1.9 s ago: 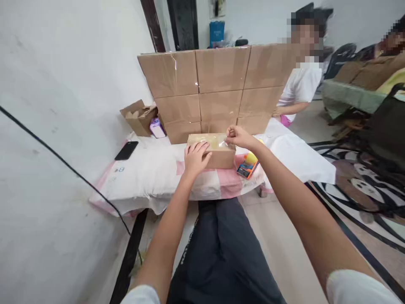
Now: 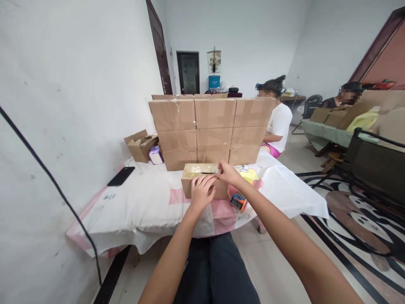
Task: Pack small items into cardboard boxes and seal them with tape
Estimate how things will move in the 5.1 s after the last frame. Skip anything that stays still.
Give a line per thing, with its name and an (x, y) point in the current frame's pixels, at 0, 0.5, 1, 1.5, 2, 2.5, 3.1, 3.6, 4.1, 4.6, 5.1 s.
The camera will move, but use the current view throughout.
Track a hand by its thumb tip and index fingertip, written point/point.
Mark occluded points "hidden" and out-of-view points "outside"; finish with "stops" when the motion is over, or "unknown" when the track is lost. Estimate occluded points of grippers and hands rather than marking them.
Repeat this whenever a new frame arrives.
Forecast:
small taped cardboard box: (204, 179) (203, 180) (201, 182) (202, 181) (203, 181) (204, 179) (206, 182) (297, 166) (271, 152) stops
left hand: (213, 186)/(216, 179) (214, 188)/(217, 180) (214, 192)/(216, 182) (214, 191)/(216, 180) (217, 188)/(216, 177) (219, 185)/(216, 178) (208, 196)/(208, 192) (208, 203)/(205, 193) (211, 207)/(209, 200) stops
right hand: (217, 175)/(217, 169) (219, 177)/(217, 169) (217, 173)/(220, 170) (217, 172)/(219, 173) (218, 175)/(223, 166) (226, 170)/(231, 171) (219, 207)/(230, 174) (293, 187)/(344, 185) (259, 172)/(274, 169) (264, 177)/(272, 175) (265, 177)/(272, 176)

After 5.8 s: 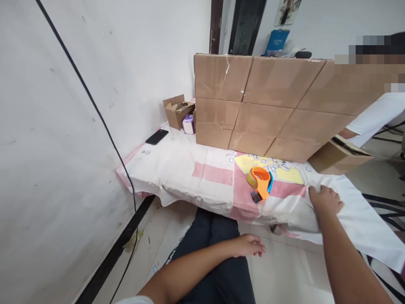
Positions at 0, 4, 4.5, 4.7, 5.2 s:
cardboard box with rounded side flaps: hidden (230, 169) (211, 173) (217, 171) (225, 166)
purple and white tissue pack: (189, 124) hidden hidden hidden (223, 163)
left hand: (267, 251)/(263, 253) (214, 190)/(202, 160) (209, 188)/(200, 160) (207, 184)/(198, 160) (208, 189)/(199, 161)

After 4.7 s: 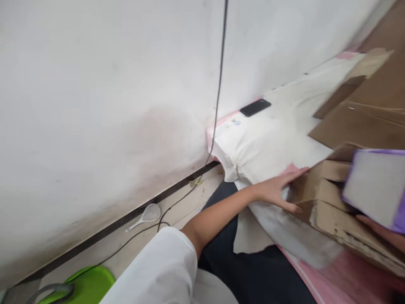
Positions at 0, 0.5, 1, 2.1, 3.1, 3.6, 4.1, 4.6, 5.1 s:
cardboard box with rounded side flaps: (345, 211) (379, 218) (381, 222) (368, 214) (391, 226) (390, 221) (390, 224) (380, 226) (373, 227)
purple and white tissue pack: hidden (388, 214) (388, 212) (370, 211) (404, 226) stops
left hand: (307, 214)/(307, 168) (301, 217)/(309, 170) (299, 217)/(307, 171) (298, 216)/(306, 171) (334, 213)/(336, 204) (333, 180)/(340, 163) (329, 183)/(351, 176) (330, 181)/(335, 184) (331, 181)/(331, 184)

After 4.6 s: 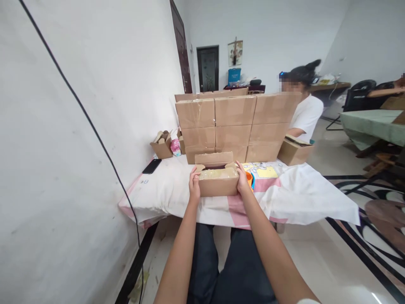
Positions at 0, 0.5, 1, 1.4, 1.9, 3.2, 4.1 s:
cardboard box with rounded side flaps: (217, 177) (217, 179) (217, 180) (217, 178) (217, 178) (214, 169) (215, 169)
left hand: (196, 175)/(201, 175) (196, 175)/(201, 176) (200, 178)/(201, 176) (202, 177)/(200, 175) (201, 178)/(200, 176) (205, 186)/(200, 171) (207, 183)/(203, 171)
right hand: (236, 170)/(235, 160) (236, 169)/(234, 161) (236, 168)/(234, 160) (236, 169)/(232, 162) (236, 167)/(236, 159) (227, 166)/(223, 164) (229, 166)/(224, 164)

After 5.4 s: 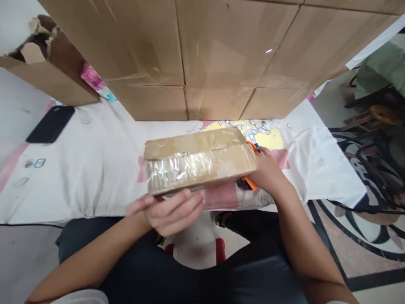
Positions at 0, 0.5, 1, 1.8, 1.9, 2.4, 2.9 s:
cardboard box with rounded side flaps: (199, 162) (196, 152) (191, 139) stops
orange and blue tape dispenser: (251, 167) (257, 156) (252, 185) (233, 197) stops
left hand: (186, 201)/(190, 201) (190, 173)/(195, 179) (205, 200)/(212, 205) (224, 229)/(223, 217) (222, 227)/(221, 219) (223, 226)/(213, 218) (222, 229)/(204, 237)
right hand: (244, 167)/(241, 168) (255, 146)/(258, 151) (270, 167)/(247, 162) (241, 182)/(233, 180) stops

